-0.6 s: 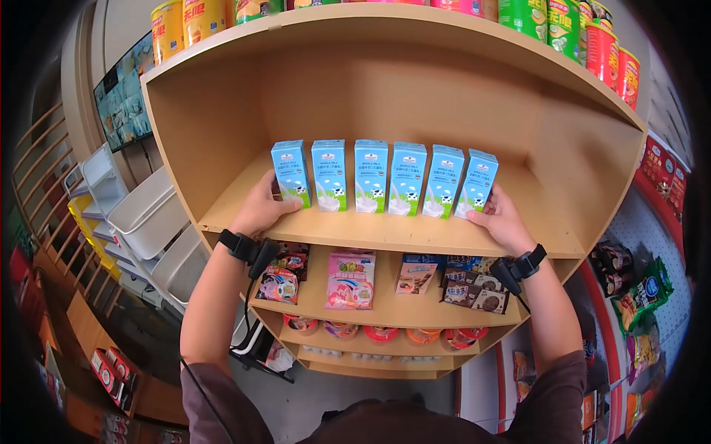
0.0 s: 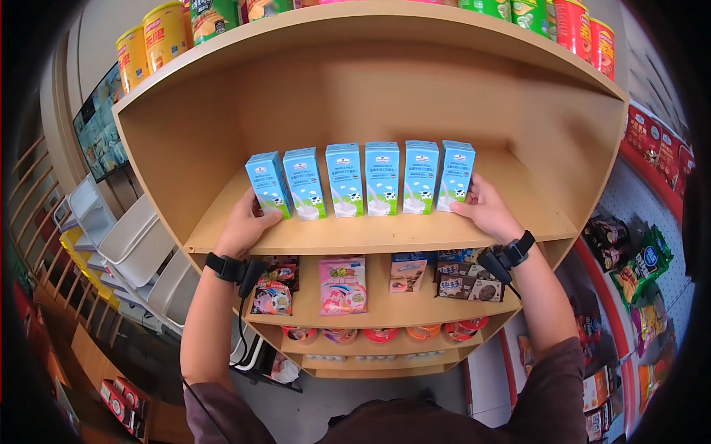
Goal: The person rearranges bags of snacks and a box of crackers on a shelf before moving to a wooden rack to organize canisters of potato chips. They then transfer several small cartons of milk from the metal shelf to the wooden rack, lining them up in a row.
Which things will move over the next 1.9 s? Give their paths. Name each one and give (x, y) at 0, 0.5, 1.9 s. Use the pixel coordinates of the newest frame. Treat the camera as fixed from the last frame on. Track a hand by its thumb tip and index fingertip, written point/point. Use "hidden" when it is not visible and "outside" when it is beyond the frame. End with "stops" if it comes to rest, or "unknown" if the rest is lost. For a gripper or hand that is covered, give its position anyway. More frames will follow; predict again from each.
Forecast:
small blue milk carton: (455, 176) (456, 176) (447, 200)
right hand: (450, 205)/(452, 176) (452, 204)/(453, 177) (416, 192)/(411, 141)

